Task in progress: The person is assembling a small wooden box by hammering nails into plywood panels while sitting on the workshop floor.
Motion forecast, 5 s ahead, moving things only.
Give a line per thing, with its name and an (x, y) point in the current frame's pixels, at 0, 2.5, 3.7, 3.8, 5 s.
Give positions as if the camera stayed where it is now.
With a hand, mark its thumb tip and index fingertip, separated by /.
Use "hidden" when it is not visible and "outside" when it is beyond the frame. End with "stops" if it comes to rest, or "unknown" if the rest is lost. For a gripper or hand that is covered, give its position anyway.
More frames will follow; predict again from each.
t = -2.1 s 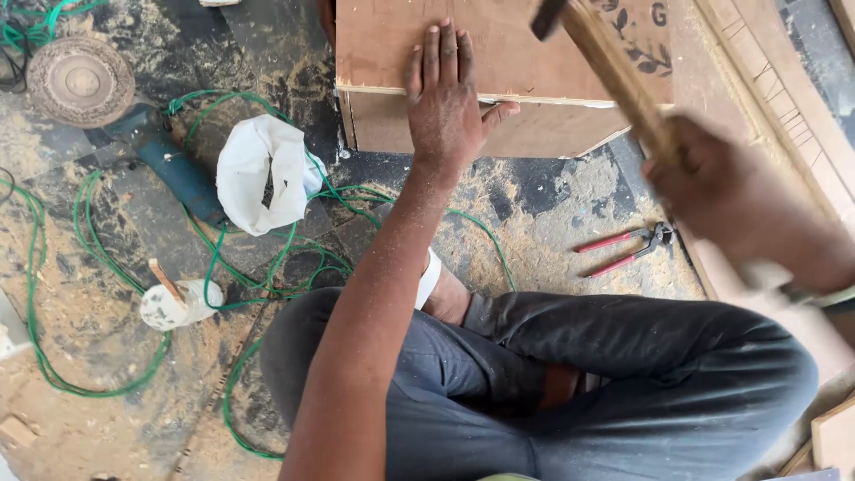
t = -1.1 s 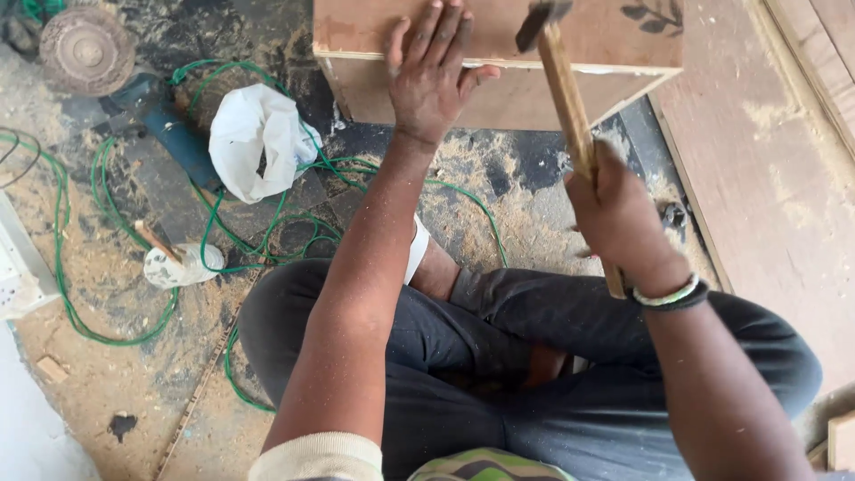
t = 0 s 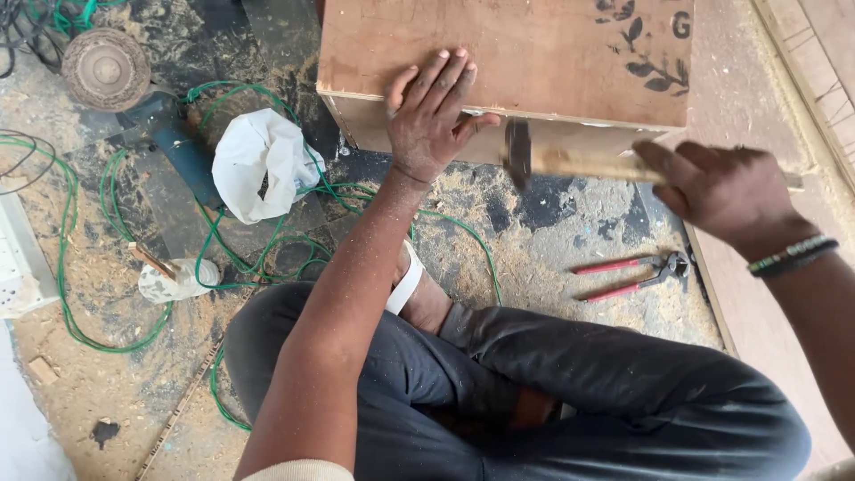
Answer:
wooden-handled hammer: (615, 163) (573, 263) (610, 114) (573, 137) (651, 177)
left hand: (497, 120)/(472, 65) outside (505, 123)/(478, 21) (506, 122)/(478, 22) (495, 130)/(477, 29)
right hand: (661, 165)/(642, 142) (613, 296)/(594, 254) (609, 203)/(617, 161) (594, 198)/(600, 164) (662, 244)/(658, 216)

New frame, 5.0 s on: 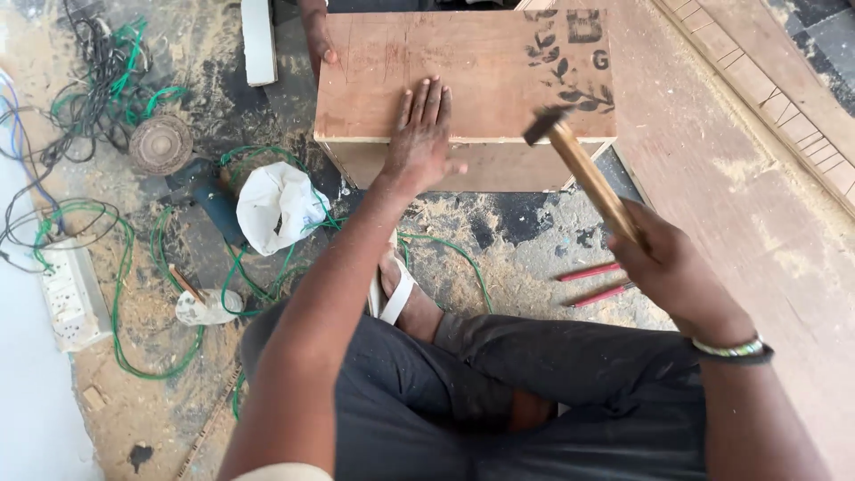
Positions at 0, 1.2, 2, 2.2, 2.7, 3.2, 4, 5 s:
wooden-handled hammer: (592, 184) (699, 180) (729, 172) (711, 179) (664, 188) (637, 194) (474, 139) (469, 175)
small metal nail: hidden (457, 207) (486, 204) (415, 150) (384, 132) (407, 131) stops
left hand: (470, 166)/(443, 87) (462, 222)/(456, 226) (492, 208)/(484, 207) (423, 151)/(418, 145) (380, 125)/(384, 125) (408, 125)/(408, 127) (411, 128)/(407, 126) (413, 129)/(410, 126)
right hand: (611, 241)/(607, 219) (687, 229)/(692, 191) (709, 223)/(706, 188) (696, 223)/(692, 194) (654, 230)/(651, 202) (633, 246)/(615, 226) (492, 200)/(494, 193) (490, 206)/(496, 199)

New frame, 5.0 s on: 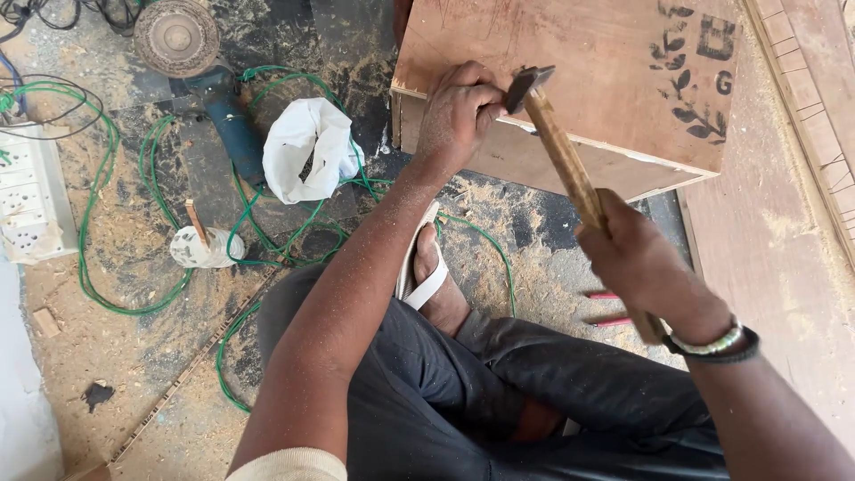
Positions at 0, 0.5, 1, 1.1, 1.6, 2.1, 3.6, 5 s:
wooden-handled hammer: (574, 180) (603, 158) (653, 136) (735, 128) (676, 161) (559, 173) (584, 206) (628, 273)
plywood box with white lining: (564, 83) (564, 83) (564, 83) (564, 83) (564, 83) (564, 83) (564, 83) (546, 93)
left hand: (508, 106)/(502, 101) (490, 130)/(482, 83) (491, 125)/(483, 85) (492, 126)/(483, 83) (494, 128)/(485, 82) (496, 125)/(487, 81) (491, 125)/(486, 82) (674, 64)/(624, 43)
right hand: (592, 221)/(597, 214) (604, 218)/(598, 202) (621, 199)/(614, 193) (660, 189)/(650, 179) (602, 216)/(639, 172) (571, 225)/(579, 204) (601, 260)/(607, 250) (676, 213)/(665, 209)

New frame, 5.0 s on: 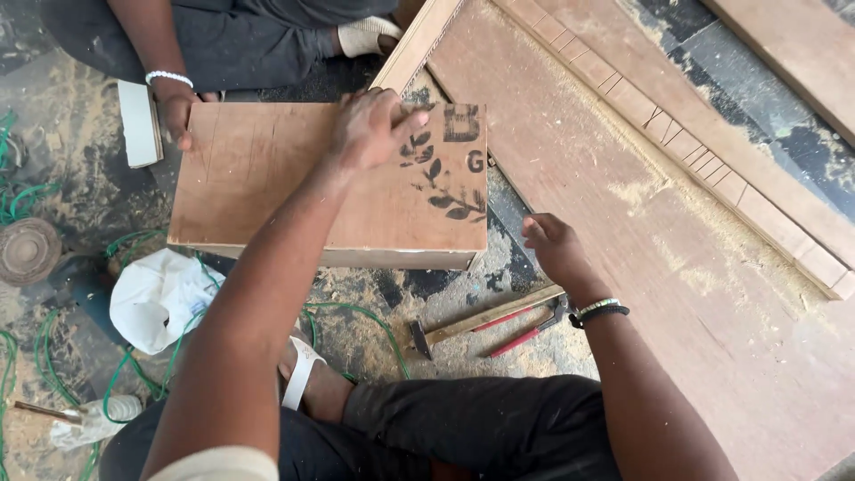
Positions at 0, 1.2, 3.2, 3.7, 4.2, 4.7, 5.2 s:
plywood box with white lining: (331, 180) (394, 228) (266, 138) (269, 157) (312, 156) (320, 153) (320, 153)
left hand: (425, 119)/(393, 115) (230, 215)/(228, 201) (92, 147)/(54, 127) (84, 132)/(102, 145) (99, 190)/(85, 152) (406, 309)/(398, 262) (386, 279)/(365, 262)
right hand: (525, 231)/(523, 228) (554, 145)/(536, 140) unknown

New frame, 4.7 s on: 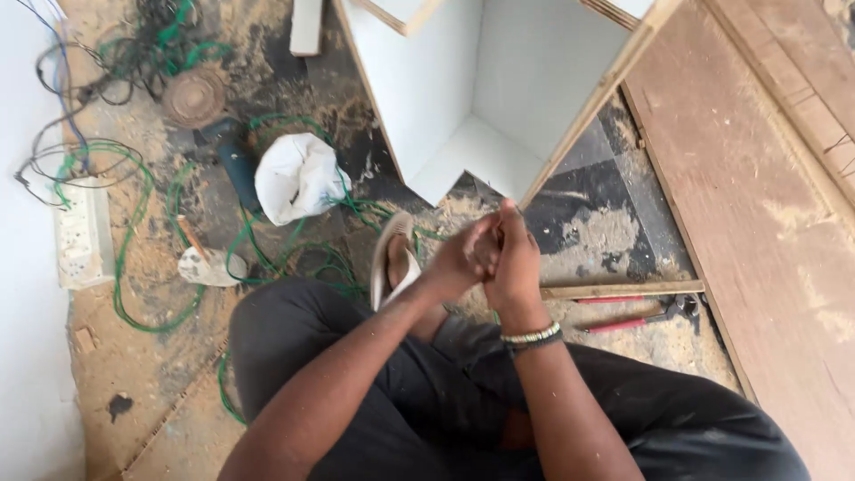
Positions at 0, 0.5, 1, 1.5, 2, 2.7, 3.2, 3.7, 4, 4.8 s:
left hand: (505, 274)/(506, 229) (487, 244)/(469, 224) (493, 252)/(507, 247) (515, 320)/(528, 273) (416, 242)/(472, 215) (516, 276)/(511, 266) (484, 275)/(500, 249) (418, 198)/(431, 199) (332, 182)/(330, 188) (318, 192)/(311, 192)
right hand: (512, 211)/(482, 235) (506, 224)/(494, 222) (500, 230)/(476, 218) (558, 224)/(531, 215) (471, 279)/(480, 236) (521, 250)/(518, 280) (506, 252)/(478, 232) (559, 266)/(572, 284) (640, 325)/(642, 321) (624, 284)/(627, 281)

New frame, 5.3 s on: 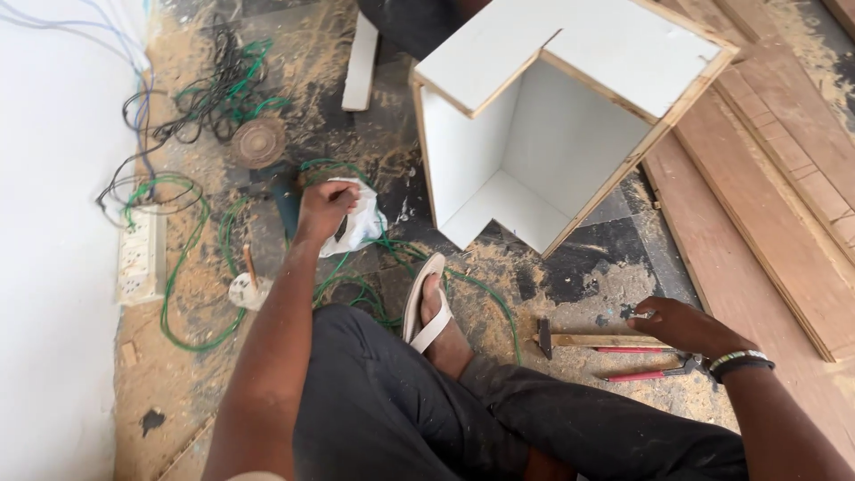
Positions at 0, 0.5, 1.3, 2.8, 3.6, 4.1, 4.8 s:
wooden-handled hammer: (601, 341) (601, 341) (633, 358) (628, 320) (702, 146) (689, 241) (674, 248)
plywood box with white lining: (554, 120) (554, 120) (554, 120) (554, 120) (609, 120) (600, 123) (609, 122)
few small metal nails: (353, 196) (376, 181) (449, 35) (461, 103) (502, 0) (667, 56) (716, 114)
left hand: (352, 192)/(354, 189) (368, 169)/(377, 173) (451, 40)/(457, 37) (462, 113)/(473, 108) (502, 8)/(504, 22) (657, 44)/(663, 51) (719, 117)/(714, 113)
right hand: (629, 323)/(638, 318) (630, 367)/(635, 330) (626, 358)/(635, 342) (650, 342)/(660, 352) (658, 159)/(669, 160) (650, 240)/(654, 246) (606, 235)/(623, 241)

